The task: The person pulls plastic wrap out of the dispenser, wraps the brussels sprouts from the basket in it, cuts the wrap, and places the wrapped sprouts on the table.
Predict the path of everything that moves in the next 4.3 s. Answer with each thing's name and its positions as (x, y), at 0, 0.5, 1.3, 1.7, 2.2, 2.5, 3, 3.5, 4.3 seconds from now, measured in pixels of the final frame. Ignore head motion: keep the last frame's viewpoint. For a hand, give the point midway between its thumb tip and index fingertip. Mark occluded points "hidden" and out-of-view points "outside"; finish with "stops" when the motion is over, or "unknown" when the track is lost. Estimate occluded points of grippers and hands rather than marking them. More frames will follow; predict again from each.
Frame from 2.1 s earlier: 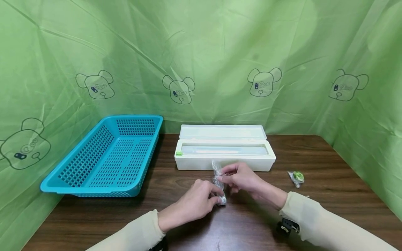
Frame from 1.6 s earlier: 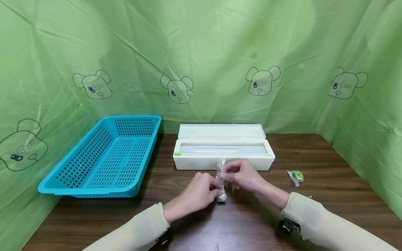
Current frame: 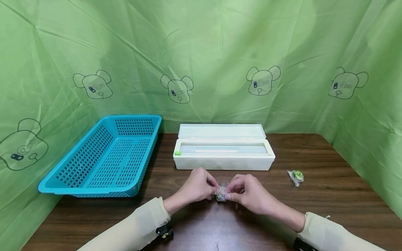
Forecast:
right hand: (225, 198) (220, 208) (223, 206) (223, 196) (222, 196) (221, 192) (219, 194) (220, 194) (221, 198)

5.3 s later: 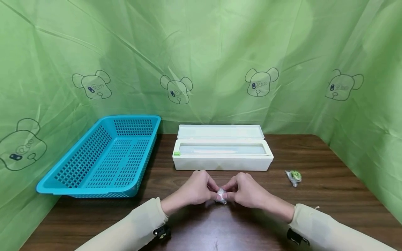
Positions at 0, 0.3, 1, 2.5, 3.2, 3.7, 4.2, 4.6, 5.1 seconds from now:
left hand: (220, 198) (219, 198) (218, 196) (220, 208) (219, 205) (218, 205) (211, 196) (199, 185) (197, 184)
right hand: (219, 196) (219, 197) (221, 197) (219, 206) (219, 206) (218, 202) (232, 196) (285, 175) (294, 178)

